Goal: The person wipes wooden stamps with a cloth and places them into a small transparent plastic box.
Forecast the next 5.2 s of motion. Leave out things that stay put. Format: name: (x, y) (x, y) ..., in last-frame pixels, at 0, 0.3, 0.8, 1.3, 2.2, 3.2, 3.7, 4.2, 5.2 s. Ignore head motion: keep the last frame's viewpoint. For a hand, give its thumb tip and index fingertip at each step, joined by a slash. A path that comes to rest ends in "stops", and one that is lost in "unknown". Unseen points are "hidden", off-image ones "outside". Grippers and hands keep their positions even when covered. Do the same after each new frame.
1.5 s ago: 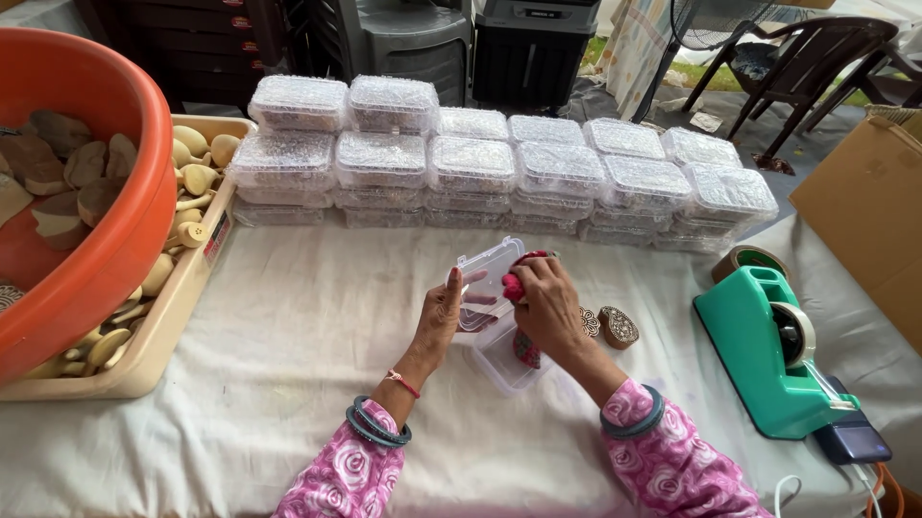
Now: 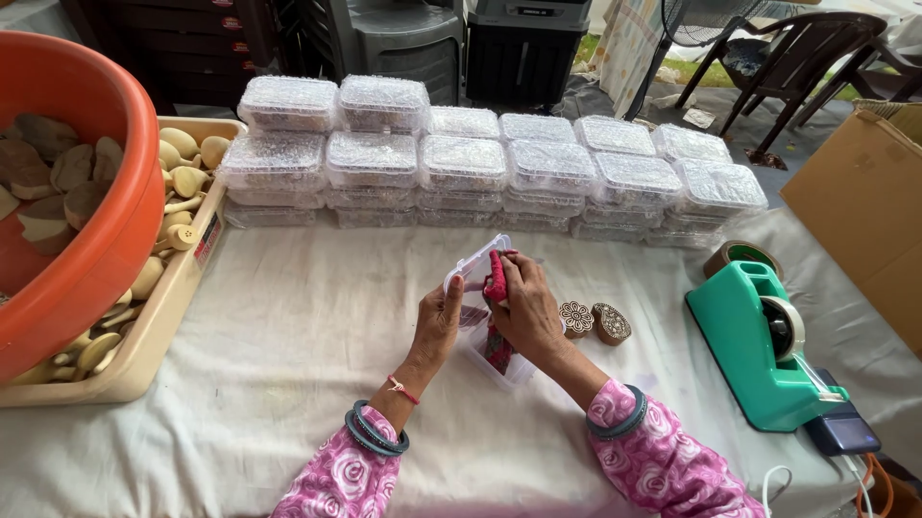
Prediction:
small clear plastic box with hinged lid: (493, 314) (505, 298) (500, 316) (509, 308) (497, 325) (500, 328) (507, 325) (494, 311) (480, 300)
red floral knitted cloth: (498, 305) (467, 321) (500, 305) (473, 311) (525, 329) (482, 319) (476, 319) (478, 321) (569, 416)
left hand: (458, 278)/(476, 271) (450, 275)/(477, 271) (458, 275)/(484, 272) (450, 272)/(486, 286) (453, 274)/(485, 282) (451, 275)/(480, 303) (453, 276)/(475, 309) (444, 273)/(471, 275) (447, 271)/(441, 251)
right hand: (491, 297)/(502, 251) (475, 343)/(473, 287) (507, 304)/(504, 250) (486, 339)/(461, 283) (521, 318)/(512, 308) (489, 334)/(464, 294) (487, 342)/(457, 303) (492, 339)/(466, 302) (533, 356)/(529, 339)

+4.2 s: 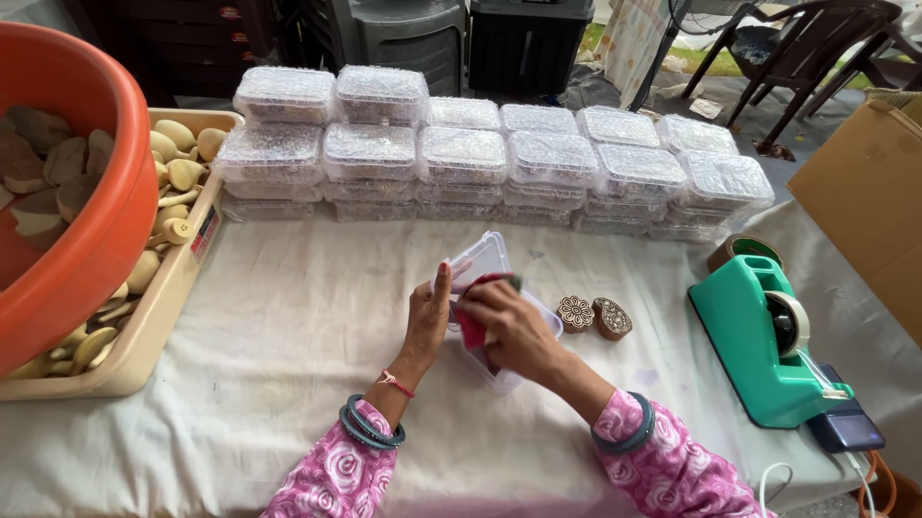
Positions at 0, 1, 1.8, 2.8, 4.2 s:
small clear plastic box with hinged lid: (493, 305) (478, 294) (496, 281) (498, 280) (495, 270)
red floral knitted cloth: (477, 315) (568, 411) stops
teardrop-shaped carved wooden stamp: (612, 318) (612, 318) (612, 318) (610, 321) (493, 298)
left hand: (441, 267)/(470, 269) (445, 265)/(439, 245) (488, 335)/(458, 269) (489, 336)/(464, 275) (488, 335)/(463, 278)
right hand: (490, 334)/(464, 296) (531, 351)/(528, 333) (584, 318)/(578, 285) (577, 321)/(576, 286) (486, 319)/(489, 278)

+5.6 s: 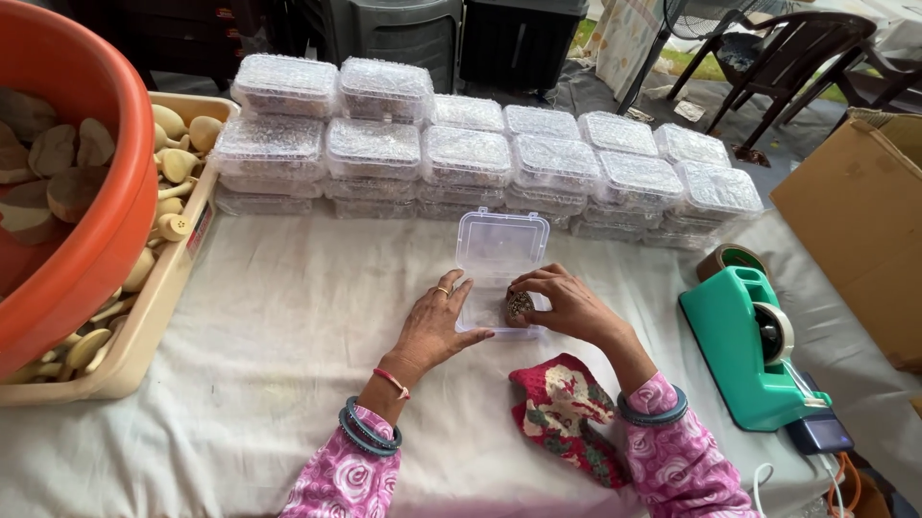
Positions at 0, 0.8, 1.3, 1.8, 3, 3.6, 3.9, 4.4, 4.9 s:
small clear plastic box with hinged lid: (500, 279) (504, 281) (498, 280) (498, 273) (502, 272) (503, 273) (508, 278) (508, 288) (515, 299)
teardrop-shaped carved wooden stamp: (519, 307) (519, 310) (519, 310) hidden (527, 299) (540, 295) stops
round flower-pattern wooden stamp: hidden (573, 310) (505, 293) (489, 303) (495, 299) (496, 300) (504, 293) stops
left hand: (493, 337)/(467, 281) (483, 342)/(467, 272) (478, 344)/(463, 271) (480, 344)/(466, 271) (497, 341)/(492, 286) (493, 340)/(491, 287) (494, 344)/(469, 260) (489, 343)/(458, 244) (481, 279)/(475, 258)
right hand: (520, 320)/(513, 291) (566, 325)/(570, 288) (506, 308)/(505, 267) (485, 316)/(484, 284) (530, 320)/(525, 291) (531, 313)/(529, 286) (551, 271)/(560, 241) (571, 263)/(549, 265) (553, 278)/(544, 274)

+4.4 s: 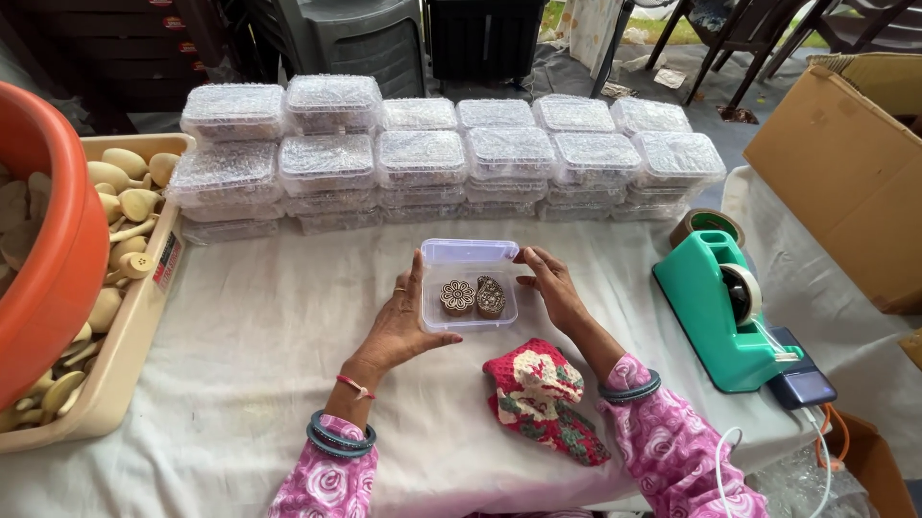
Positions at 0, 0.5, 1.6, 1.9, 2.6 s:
left hand: (457, 342)/(411, 248) (431, 281)/(431, 259) (453, 330)/(438, 287) stops
right hand: (530, 251)/(511, 256) (514, 268)/(508, 265) (508, 279)/(512, 265) stops

